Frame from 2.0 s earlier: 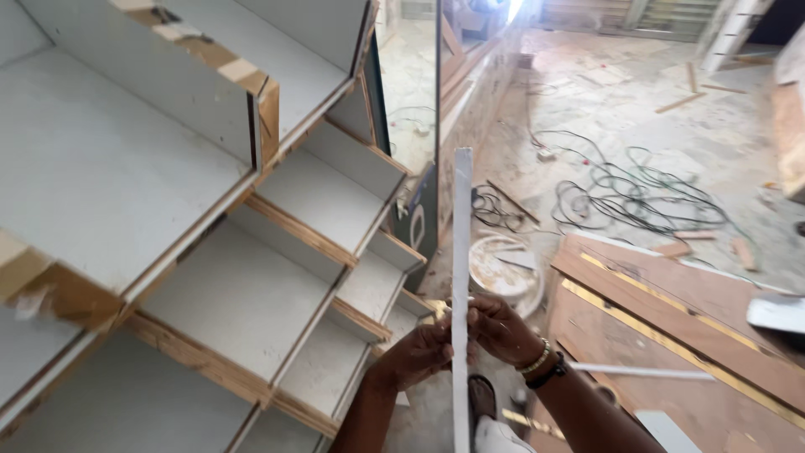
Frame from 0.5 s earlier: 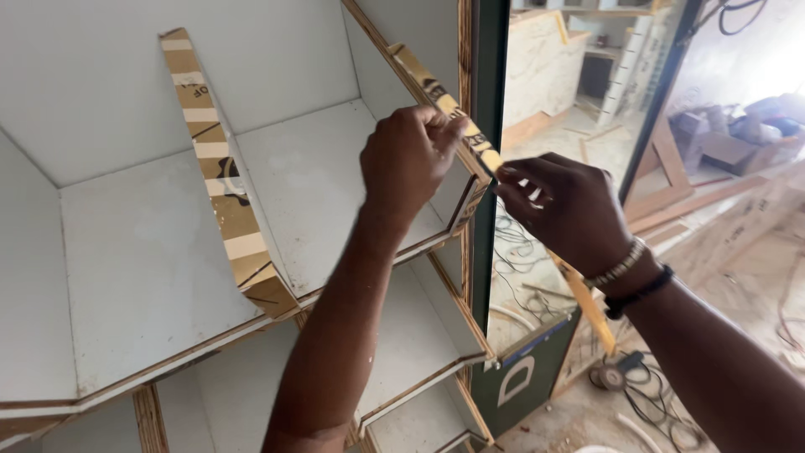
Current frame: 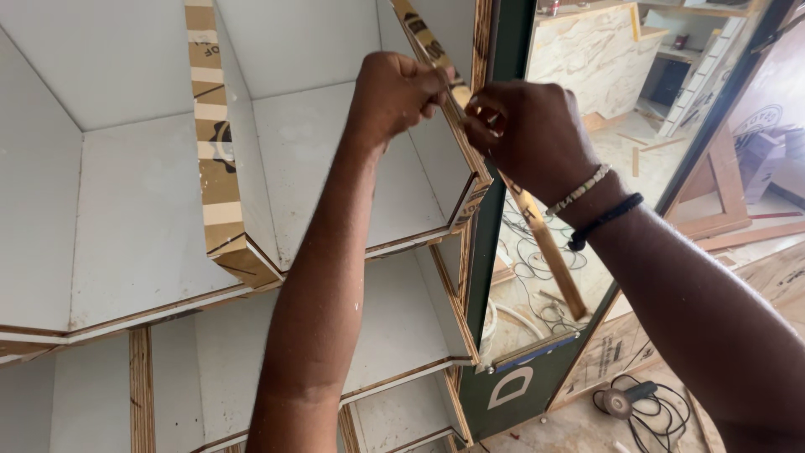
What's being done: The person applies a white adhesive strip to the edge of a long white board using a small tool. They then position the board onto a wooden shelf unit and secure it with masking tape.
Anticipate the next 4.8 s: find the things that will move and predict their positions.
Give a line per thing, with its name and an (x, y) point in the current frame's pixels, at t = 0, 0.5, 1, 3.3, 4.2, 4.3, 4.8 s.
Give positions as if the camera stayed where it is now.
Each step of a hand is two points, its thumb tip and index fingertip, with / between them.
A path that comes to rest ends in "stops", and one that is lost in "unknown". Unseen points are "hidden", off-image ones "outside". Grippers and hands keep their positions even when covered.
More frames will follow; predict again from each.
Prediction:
long edging strip, gold on one side and white on the other: (484, 136) (442, 62) (426, 58) (438, 117) hidden hidden hidden
left hand: (452, 69)/(442, 90) outside/(409, 14) (419, 12)/(412, 33) (407, 77)/(382, 64) outside outside outside
right hand: (463, 122)/(470, 114) (479, 189)/(508, 185) (460, 157)/(493, 168) (450, 172)/(486, 156) (428, 448)/(417, 431) (429, 439)/(414, 423) (430, 430)/(415, 440)

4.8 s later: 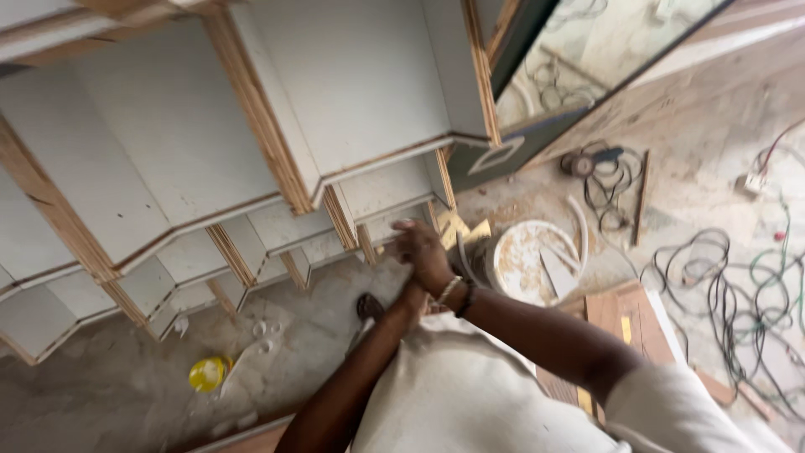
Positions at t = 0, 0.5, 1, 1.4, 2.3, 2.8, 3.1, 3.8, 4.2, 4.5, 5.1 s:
left hand: (431, 263)/(448, 268) (454, 257)/(473, 268) (446, 222)/(463, 244) (492, 233)/(505, 237) (623, 274)/(554, 201) (586, 280)/(519, 182) (499, 236)/(461, 193) outside outside outside outside
right hand: (412, 222)/(393, 225) (440, 220)/(430, 212) (462, 260)/(471, 231) (489, 224)/(480, 219) (583, 184)/(525, 148) (529, 193)/(501, 168) (481, 223)/(470, 208) unknown

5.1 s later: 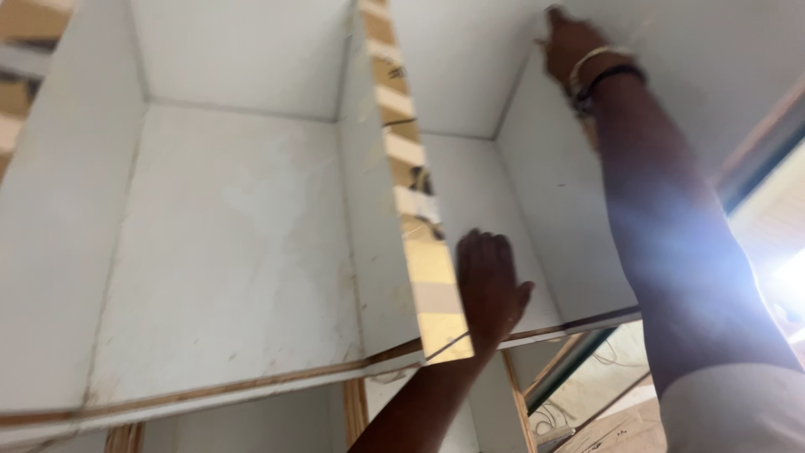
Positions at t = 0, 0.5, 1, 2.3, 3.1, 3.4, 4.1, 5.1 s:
long edging strip, gold on one side and white on the other: (587, 130) (587, 130) (587, 130) (594, 150) (548, 134) (540, 138) (529, 164) (564, 228)
left hand: (536, 285)/(498, 237) (513, 276)/(485, 234) (686, 318)/(650, 263) (584, 182)/(582, 149) (530, 58)/(511, 21) (522, 66)/(505, 19) (508, 52)/(497, 13) (544, 92)/(529, 84)
right hand: (545, 47)/(557, 21) (614, 234)/(597, 182) (684, 279)/(676, 250) (683, 291)/(666, 247) (642, 297)/(617, 243) (633, 295)/(605, 244) (633, 314)/(609, 264) (722, 322)/(729, 268)

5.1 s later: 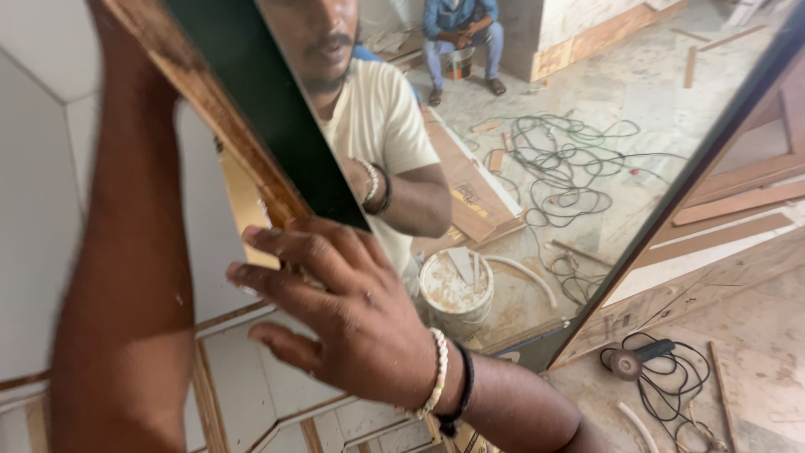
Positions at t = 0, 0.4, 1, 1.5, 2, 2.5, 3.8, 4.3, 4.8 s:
long edging strip, gold on one side and white on the other: (245, 201) (269, 176) (263, 115) (230, 101) (223, 109) (243, 161) (278, 195) hidden hidden
left hand: (175, 29)/(182, 14) (203, 53)/(178, 3) (211, 41)/outside (256, 290)/(233, 179) (301, 276)/(237, 212) (294, 270)/(235, 218) outside/(398, 414) outside/(313, 424) outside
right hand: (258, 339)/(238, 278) (271, 280)/(316, 226) (284, 261)/(296, 246) (325, 293)/(357, 198) (340, 251)/(303, 176) (326, 261)/(290, 215) (433, 418)/(370, 330) outside outside

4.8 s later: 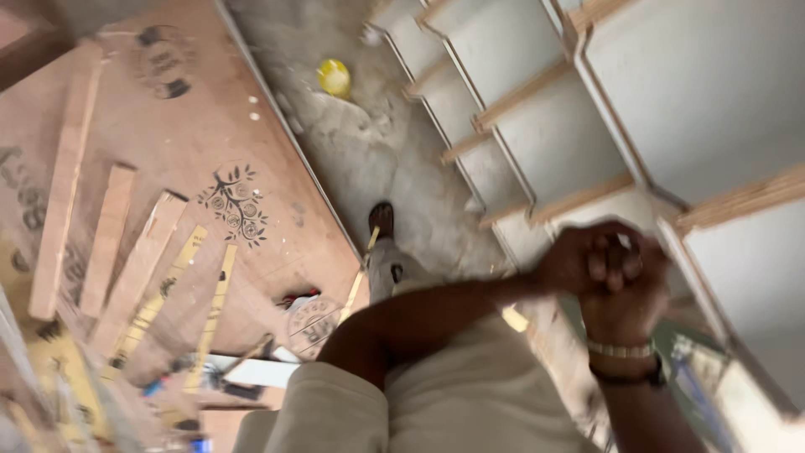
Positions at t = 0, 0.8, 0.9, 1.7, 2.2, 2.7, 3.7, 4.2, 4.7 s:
roll of masking tape: hidden hidden hidden outside outside outside (472, 320) (456, 222) (460, 209)
left hand: (620, 286)/(634, 242) (493, 193)/(531, 193) (515, 166)/(528, 199) (455, 333)/(449, 333) (495, 303)/(457, 305) (421, 285)/(415, 282) (445, 293)/(473, 297) (457, 246)/(478, 229) (486, 224)/(487, 224)
right hand: (671, 245)/(634, 271) (516, 211)/(496, 183) (498, 202)/(500, 187) (420, 371)/(423, 360) (373, 397)/(369, 409) (388, 404)/(384, 403) (444, 292)/(474, 336) (449, 249)/(481, 258) (473, 245)/(477, 239)

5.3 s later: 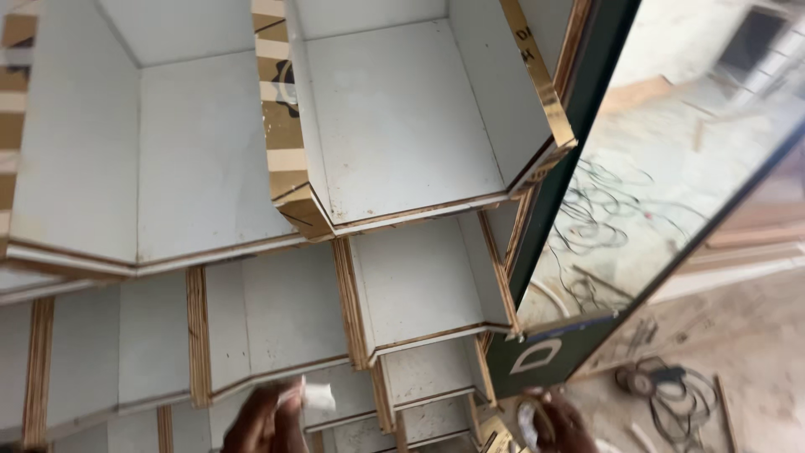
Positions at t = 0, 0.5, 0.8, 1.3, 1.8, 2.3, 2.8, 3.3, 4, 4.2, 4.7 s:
roll of masking tape: (535, 424) (530, 348) (539, 341) (491, 379) (498, 385) hidden hidden hidden (577, 151) (580, 143) (575, 236)
small scrap of masking tape: (316, 396) (500, 386) (492, 365) hidden hidden hidden hidden hidden hidden hidden hidden
left hand: (310, 369)/(311, 352) (494, 383)/(490, 396) (501, 366)/(491, 373) (496, 386)/(469, 363) (488, 357)/(482, 356) (462, 125)/(465, 134) (470, 122)/(460, 128) (502, 127)/(512, 127) (505, 129)/(501, 120) (498, 133)/(502, 119) (479, 109)/(501, 105)
right hand: (534, 389)/(520, 384) (510, 349)/(494, 344) (517, 348)/(499, 333) (493, 399)/(475, 344) (499, 394)/(493, 331) (554, 123)/(546, 131) (523, 124)/(527, 143) (525, 128)/(532, 148) (522, 156)/(522, 153) (535, 144)/(526, 135) (598, 265)/(583, 257)

